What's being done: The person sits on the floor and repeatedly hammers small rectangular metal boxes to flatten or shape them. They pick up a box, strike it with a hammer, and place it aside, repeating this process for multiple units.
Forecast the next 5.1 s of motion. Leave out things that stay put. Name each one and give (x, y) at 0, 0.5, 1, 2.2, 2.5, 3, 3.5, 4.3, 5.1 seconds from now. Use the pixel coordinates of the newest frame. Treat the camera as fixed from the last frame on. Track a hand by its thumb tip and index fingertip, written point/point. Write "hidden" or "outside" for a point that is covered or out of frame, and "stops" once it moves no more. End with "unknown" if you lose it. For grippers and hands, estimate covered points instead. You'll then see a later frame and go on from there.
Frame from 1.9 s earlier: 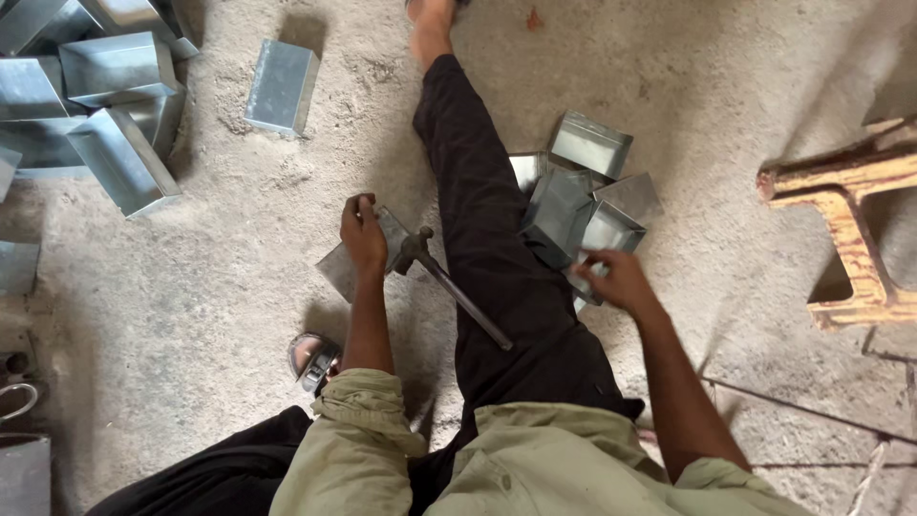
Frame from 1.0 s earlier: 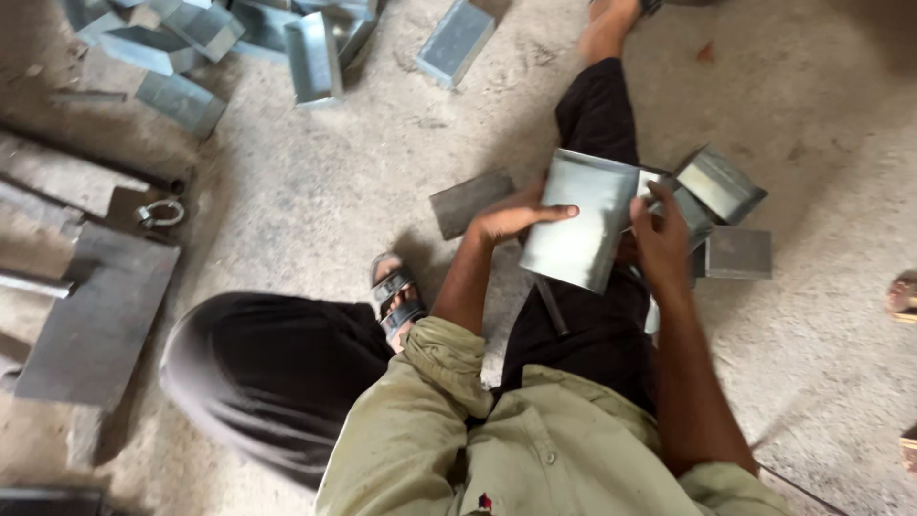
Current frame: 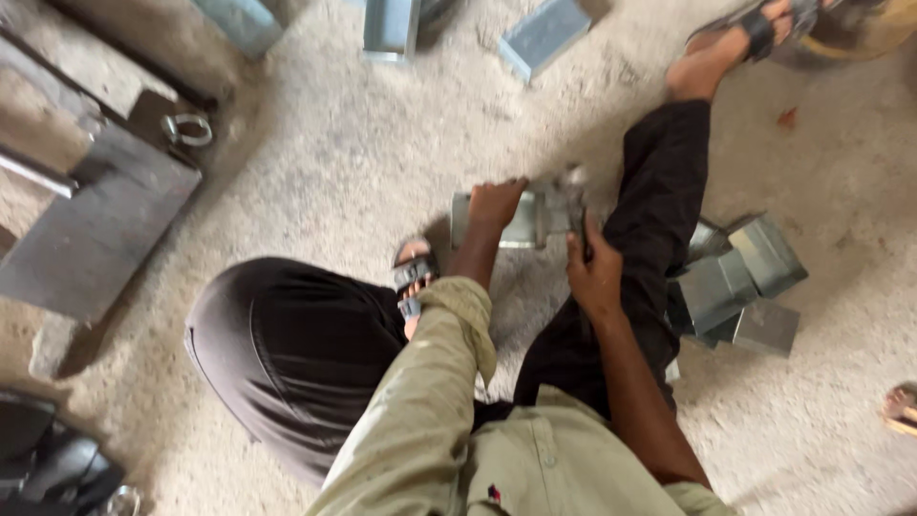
ball-peen hammer: (579, 229) (575, 231) (655, 203) (551, 215) (564, 212) (609, 205) (606, 246) (587, 233) (608, 227)
open galvanized metal box: (497, 219) (503, 212) (519, 194) (563, 192) (566, 193) (519, 199) (508, 189) (507, 184) (503, 197)
left hand: (510, 192)/(523, 180) (520, 185)/(526, 181) (536, 186)/(539, 172) (533, 212)/(518, 179) (534, 212)/(527, 180) (540, 181)/(539, 171) (542, 231)/(530, 208) (529, 214)/(529, 209) (537, 163)/(520, 191)
right hand: (571, 238)/(587, 213) (568, 241)/(585, 215) (637, 236)/(669, 198) (554, 240)/(554, 196) (564, 239)/(568, 196) (597, 216)/(611, 186) (594, 252)/(613, 223) (579, 251)/(591, 217) (597, 243)/(608, 208)

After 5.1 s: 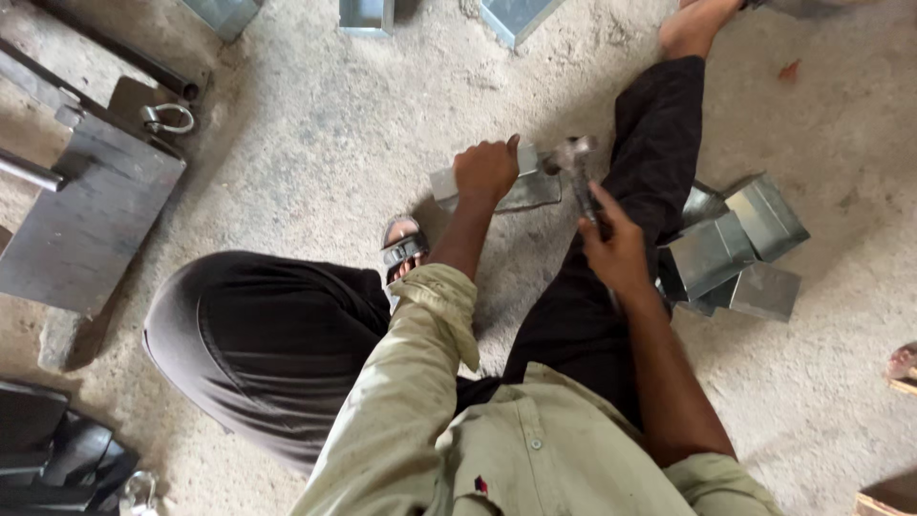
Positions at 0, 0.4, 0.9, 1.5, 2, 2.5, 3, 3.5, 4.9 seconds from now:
ball-peen hammer: (587, 201) (575, 205) (594, 202) (629, 176) (617, 188) (597, 199) (558, 244) (567, 241) (585, 235)
open galvanized metal box: (484, 173) (485, 175) (486, 176) (483, 181) (486, 179) (485, 180) (476, 163) (494, 191) (493, 166)
left hand: (517, 136)/(502, 166) (516, 139)/(501, 171) (517, 139)/(501, 167) (514, 143)/(499, 176) (517, 141)/(501, 173) (515, 142)/(501, 171) (511, 159)/(499, 152) (523, 183)/(537, 166) (525, 174)/(522, 172)
right hand: (577, 218)/(588, 180) (569, 221)/(577, 189) (588, 220)/(597, 190) (616, 214)/(642, 177) (604, 216)/(633, 183) (584, 214)/(610, 191) (555, 253)/(572, 220) (562, 246)/(571, 219) (573, 242)/(596, 213)

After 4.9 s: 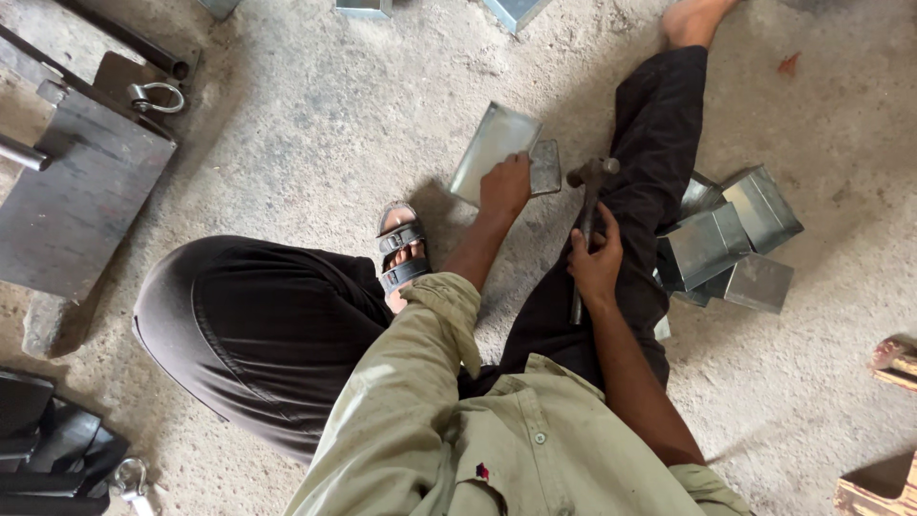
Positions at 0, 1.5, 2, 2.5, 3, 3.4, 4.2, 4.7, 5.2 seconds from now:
ball-peen hammer: (586, 226) (591, 213) (569, 216) (556, 198) (716, 166) (596, 162) (586, 183) (619, 149) (574, 180)
open galvanized metal box: (494, 155) (469, 141) (478, 181) (490, 189) (493, 160) (495, 160) stops
left hand: (527, 164)/(523, 162) (498, 143)/(492, 128) (494, 149)/(500, 145) (497, 159)/(518, 146) (513, 162)/(518, 138) (516, 142)/(514, 132) (518, 146)/(516, 136) stops
right hand: (573, 233)/(597, 205) (579, 224)/(598, 194) (560, 228)/(574, 197) (555, 214)/(558, 183) (684, 200)/(735, 170) (589, 185)/(601, 153) (582, 204)/(592, 175) (605, 180)/(621, 157) (576, 203)/(581, 179)

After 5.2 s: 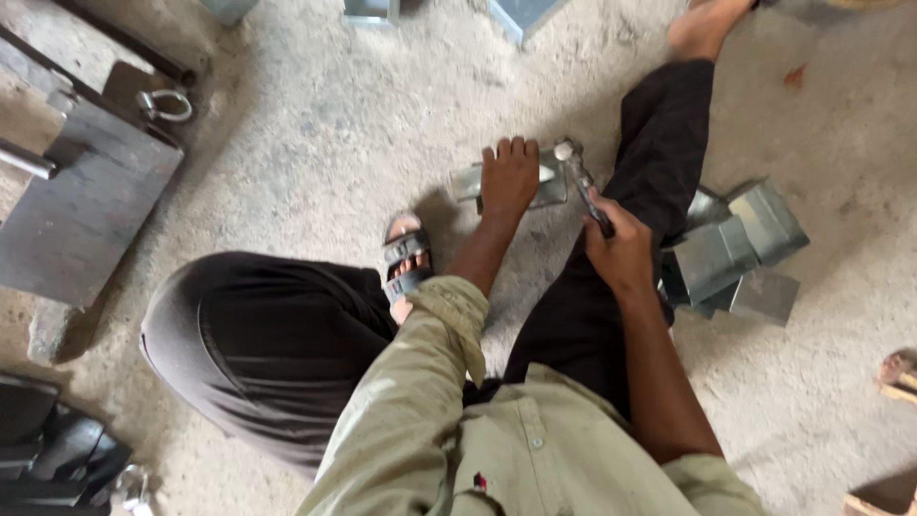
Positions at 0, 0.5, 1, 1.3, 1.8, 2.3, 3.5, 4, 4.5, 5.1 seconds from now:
ball-peen hammer: (587, 193) (635, 184) (593, 177) (565, 169) (655, 170) (655, 197) (624, 197) (643, 189) (599, 218) (594, 227)
open galvanized metal box: (504, 176) (508, 173) (561, 148) (556, 151) (514, 171) (510, 165) (508, 179) (505, 178) (504, 183) (512, 182)
left hand: (528, 157)/(526, 149) (528, 155)/(528, 144) (528, 167)/(523, 144) (528, 174)/(520, 149) (538, 153)/(538, 141) (553, 190)/(532, 180) (548, 144)/(517, 170) (542, 145)/(513, 174) (544, 145)/(518, 168) (499, 158)/(486, 146)
right hand: (589, 216)/(595, 192) (618, 213)/(637, 191) (573, 220)/(595, 199) (552, 213)/(568, 187) (634, 203)/(660, 178) (636, 231)/(661, 212) (615, 225)/(630, 203) (638, 221)/(665, 191) (583, 242)/(604, 214) (588, 244)/(615, 211)

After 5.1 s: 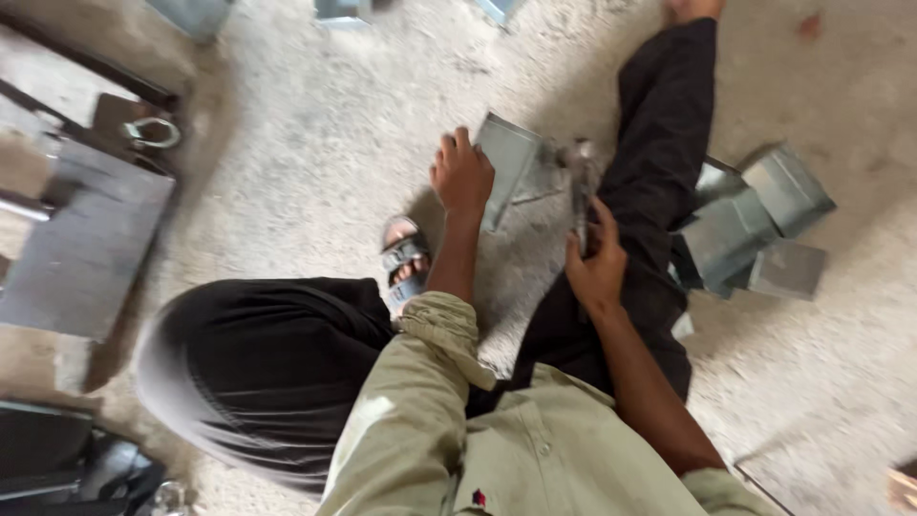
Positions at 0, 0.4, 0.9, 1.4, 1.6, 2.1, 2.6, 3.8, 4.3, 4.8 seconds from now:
ball-peen hammer: (580, 212) (564, 191) (564, 224) (578, 227) (578, 227) (592, 226) (571, 244) (606, 172) (621, 191) (568, 151)
open galvanized metal box: (494, 171) (496, 150) outside outside outside hidden hidden hidden hidden hidden
open galvanized metal box: (725, 236) (725, 236) (725, 236) (734, 227) (714, 173) (475, 195) (482, 188) (508, 161) (546, 152) (549, 134)
left hand: (479, 147)/(465, 134) (472, 132)/(463, 133) (362, 48)/(329, 7) (529, 109)/(534, 104) (535, 122)/(531, 108) (494, 166)/(504, 131) (509, 144)/(508, 117) (530, 151)/(530, 138) (515, 158)/(507, 128) (526, 162)/(517, 138)
right hand: (575, 231)/(600, 195) (555, 213)/(572, 179) (563, 241)/(570, 214) (682, 210)/(687, 219) (679, 190)/(687, 182) (539, 207)/(540, 191) (558, 246)/(575, 206) (592, 191)/(624, 145) (598, 235)/(639, 171) (545, 208)/(555, 157)

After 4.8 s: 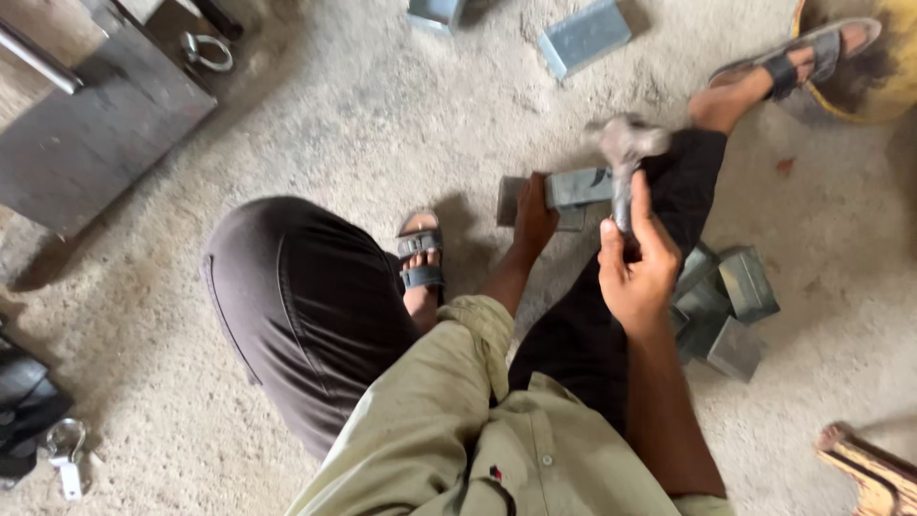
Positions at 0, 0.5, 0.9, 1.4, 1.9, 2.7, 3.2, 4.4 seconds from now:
ball-peen hammer: (622, 193) (588, 211) (596, 217) (633, 221) (618, 228) (640, 246) (605, 241) (667, 236)
open galvanized metal box: (579, 189) (581, 193) (583, 195) (533, 199) (534, 198) (521, 188) (520, 191) (529, 203)
left hand: (550, 208)/(550, 185) (547, 211)/(547, 186) (550, 211)/(549, 181) (547, 190)/(550, 178) (549, 189)/(551, 179) (534, 235)/(538, 218) (534, 230)/(538, 217) (570, 182)/(548, 202)
right hand: (605, 229)/(630, 187) (587, 223)/(605, 184) (590, 232)/(605, 191) (625, 231)/(661, 197) (612, 231)/(637, 200) (628, 260)/(665, 234) (598, 257)/(623, 226) (655, 258)/(697, 231)

